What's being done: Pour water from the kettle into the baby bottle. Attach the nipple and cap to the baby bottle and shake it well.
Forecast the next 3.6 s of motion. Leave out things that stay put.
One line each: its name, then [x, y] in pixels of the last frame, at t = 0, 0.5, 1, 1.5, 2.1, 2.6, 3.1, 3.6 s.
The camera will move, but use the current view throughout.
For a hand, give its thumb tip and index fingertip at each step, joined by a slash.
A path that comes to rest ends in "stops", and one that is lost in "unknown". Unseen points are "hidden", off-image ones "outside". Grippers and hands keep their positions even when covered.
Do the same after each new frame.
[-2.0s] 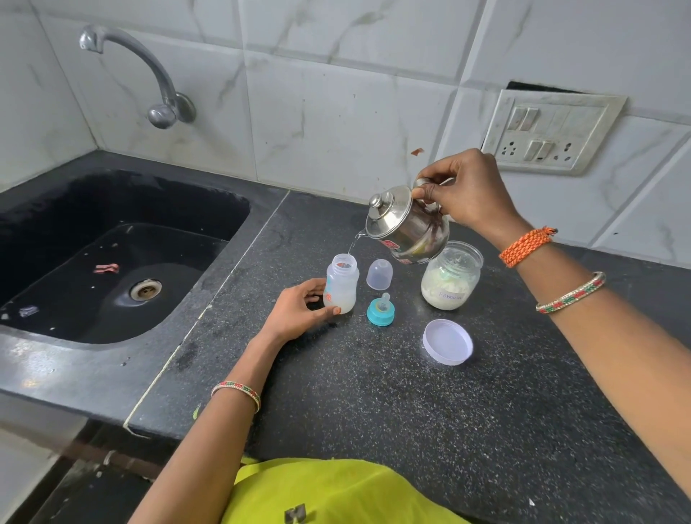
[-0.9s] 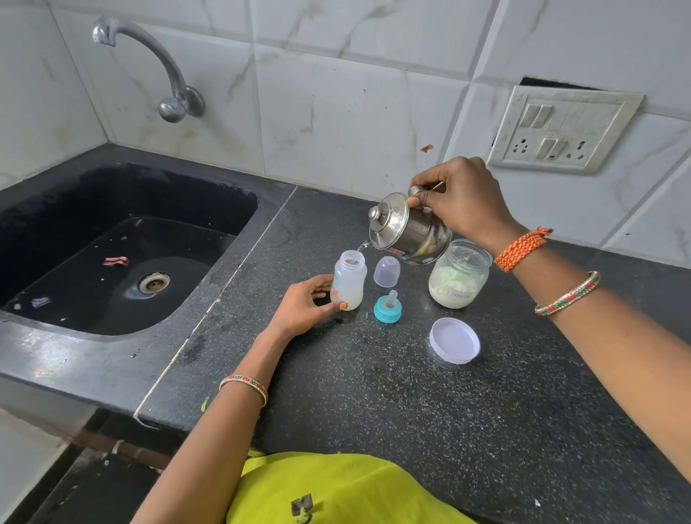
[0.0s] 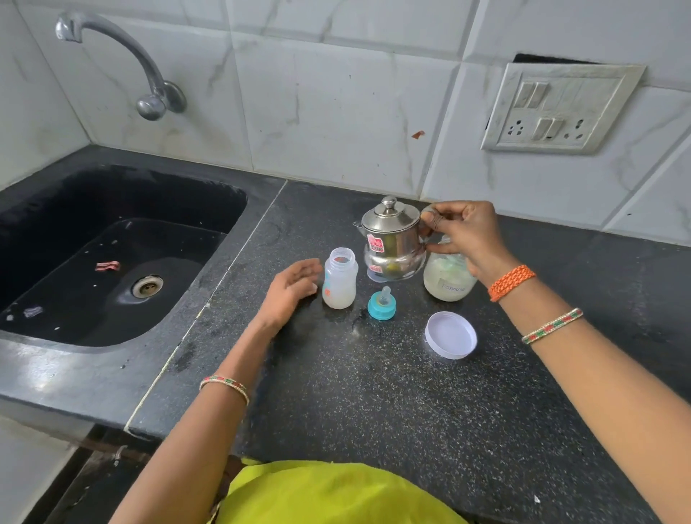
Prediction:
small steel kettle: [392, 242] [385, 178] [382, 193] [381, 186] stops
bottle nipple with teal ring: [382, 305] [382, 305] [382, 305] [382, 305] [382, 303] [355, 244] [340, 258] [342, 255]
left hand: [315, 288]/[322, 266] [367, 182]/[367, 173] [362, 187]/[366, 194] [375, 182]/[357, 156] [352, 308]/[326, 257] [344, 303]/[337, 275] stops
right hand: [423, 218]/[422, 213] [413, 168]/[412, 164] [403, 188]/[403, 184] [406, 155]/[398, 150] [376, 305]/[385, 291] [355, 239]/[362, 230] [333, 248]/[350, 243] [335, 263]/[346, 225]

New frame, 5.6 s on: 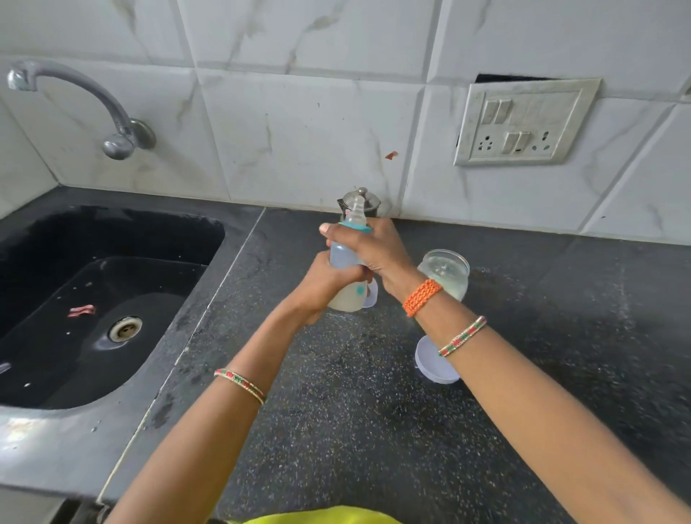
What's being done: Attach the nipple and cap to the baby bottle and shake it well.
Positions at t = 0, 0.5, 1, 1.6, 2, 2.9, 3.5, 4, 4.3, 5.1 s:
baby bottle: hidden hidden [320, 286] [330, 287] [337, 268] [353, 248] [389, 216] [365, 250] [365, 258] [424, 235]
bottle nipple with teal ring: [355, 221] [371, 225] [324, 258] [335, 251] [342, 222] [355, 204] [428, 180] [388, 205] [391, 216] [469, 211]
clear bottle cap: [370, 293] [370, 293] [370, 293] [365, 217] [349, 200] [359, 185] [450, 167] [400, 187] [404, 198] [492, 205]
right hand: [321, 226]/[332, 240] [349, 243]/[346, 248] [336, 254]/[352, 242] [362, 216]/[381, 202] [341, 202]/[350, 187] [336, 234]/[365, 158] [415, 184]/[446, 161] [379, 218]/[421, 168] [378, 226]/[428, 184] [439, 219]/[486, 197]

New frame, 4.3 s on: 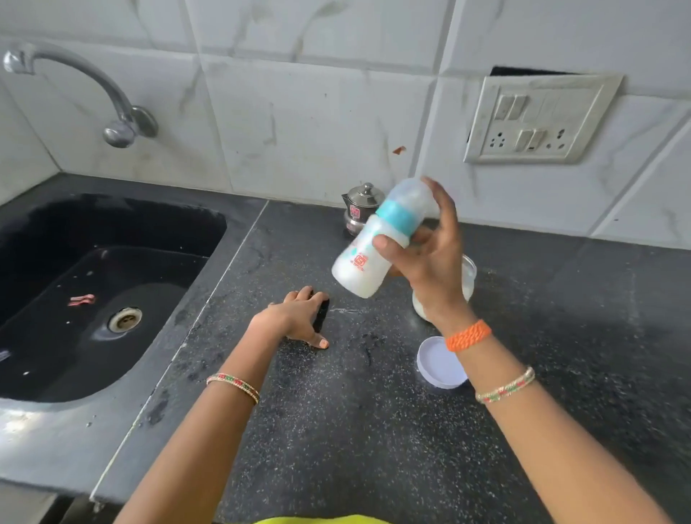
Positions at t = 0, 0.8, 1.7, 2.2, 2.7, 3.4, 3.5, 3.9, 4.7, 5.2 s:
baby bottle: [368, 259] [430, 236] [396, 222] [393, 220] [360, 255] [365, 261] [429, 212] [419, 192] [404, 204] [391, 212]
bottle nipple with teal ring: [397, 216] [479, 213] [442, 208] [436, 208] [393, 223] [430, 243] [435, 246] hidden hidden hidden
clear bottle cap: [411, 198] [502, 208] [460, 206] [453, 205] [405, 211] hidden hidden hidden hidden hidden
left hand: [326, 345]/[327, 292] [343, 328]/[326, 293] stops
right hand: [384, 227]/[438, 184] [447, 221]/[497, 198] [417, 207]/[446, 193] [407, 206]/[438, 196] [380, 235]/[401, 207] [377, 232]/[370, 232] [439, 208]/[421, 210] [441, 183]/[436, 188] [416, 197]/[399, 201] [410, 204]/[401, 207]

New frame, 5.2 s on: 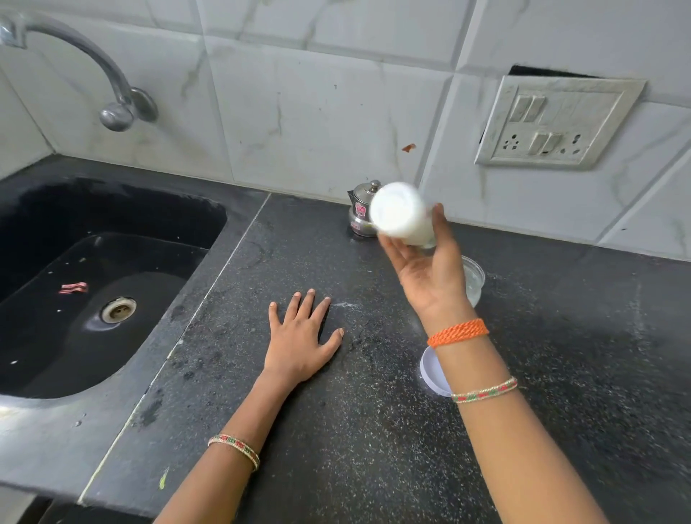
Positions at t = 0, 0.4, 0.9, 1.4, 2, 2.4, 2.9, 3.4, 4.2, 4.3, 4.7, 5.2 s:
baby bottle: [403, 214] [374, 238] [391, 233] [367, 269] [409, 170] [380, 228] [334, 239] [397, 229] [371, 255] [368, 257] [375, 219] [358, 280]
bottle nipple with teal ring: hidden [418, 205] [412, 219] [406, 233] [459, 170] [393, 218] [352, 198] [424, 185] [400, 238] [401, 236] [388, 241] [371, 246]
clear bottle cap: hidden [439, 193] [430, 207] [421, 221] [506, 171] [403, 210] [361, 176] [436, 172] [421, 230] [420, 230] [432, 223] [378, 228]
right hand: [424, 207]/[413, 209] [400, 204]/[435, 184] [424, 210]/[413, 211] [398, 233]/[420, 219] [413, 185]/[511, 133] [382, 232]/[414, 190] [332, 216]/[376, 154] [419, 186]/[443, 161] [386, 228]/[405, 224] [387, 229]/[406, 224] [394, 209]/[401, 208] [357, 248]/[368, 220]

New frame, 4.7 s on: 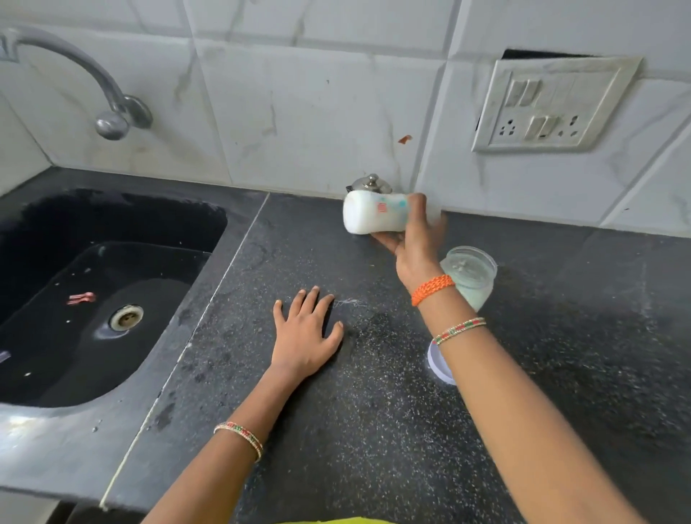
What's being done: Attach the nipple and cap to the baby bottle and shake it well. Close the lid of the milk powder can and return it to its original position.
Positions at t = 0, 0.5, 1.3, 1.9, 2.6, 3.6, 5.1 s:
baby bottle: [375, 213] [361, 274] [360, 291] stops
bottle nipple with teal ring: [389, 233] [373, 240] [363, 265] stops
clear bottle cap: [432, 213] [378, 221] [364, 251] stops
clear milk powder jar: [465, 279] [465, 279] [465, 279] [465, 279] [464, 290] [466, 292] [458, 305]
lavender jar lid: [441, 362] [441, 362] [441, 362] [518, 330] [474, 263] [476, 262] [466, 275]
left hand: [340, 321]/[330, 294] [340, 322]/[330, 294] [340, 322]/[338, 302] [440, 330]/[427, 289] [478, 304]/[443, 260] [480, 305]/[448, 264] [487, 313]/[447, 268]
right hand: [394, 201]/[400, 200] [359, 242]/[369, 214] [405, 263]/[402, 248] [487, 349]/[525, 314] [488, 289]/[445, 252] [462, 272]/[457, 247] [452, 290]/[446, 253]

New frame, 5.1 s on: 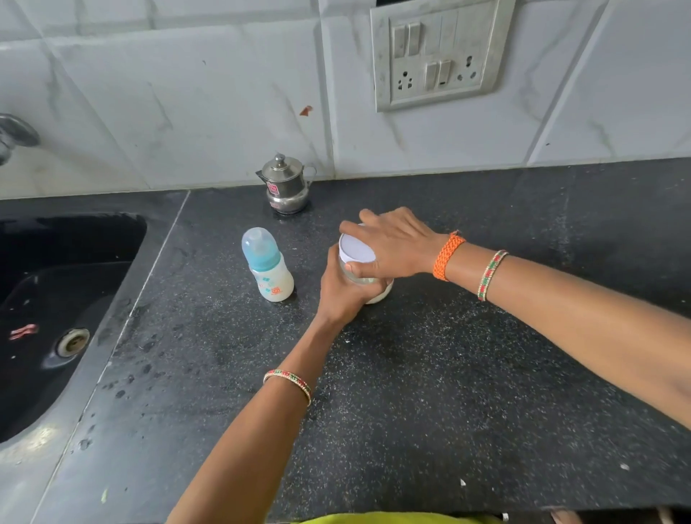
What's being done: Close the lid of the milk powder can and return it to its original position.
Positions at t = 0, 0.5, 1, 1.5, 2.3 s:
baby bottle: [273, 280] [273, 280] [273, 280] [273, 280] [295, 260]
bottle nipple with teal ring: [262, 255] [262, 255] [262, 255] [262, 255] [288, 235]
clear bottle cap: [258, 241] [258, 241] [258, 241] [258, 241] [286, 220]
clear milk powder jar: [365, 277] [365, 281] [365, 246] [357, 178] [347, 184]
lavender jar lid: [361, 247] [364, 249] [366, 219] [357, 155] [347, 158]
left hand: [391, 280]/[354, 241] [359, 319]/[343, 256] [327, 286]/[325, 254] [342, 204]/[339, 183] [231, 275]/[239, 256]
right hand: [348, 265]/[347, 227] [348, 273]/[361, 216] [343, 270]/[385, 227] [342, 199]/[380, 167] [281, 262]/[295, 245]

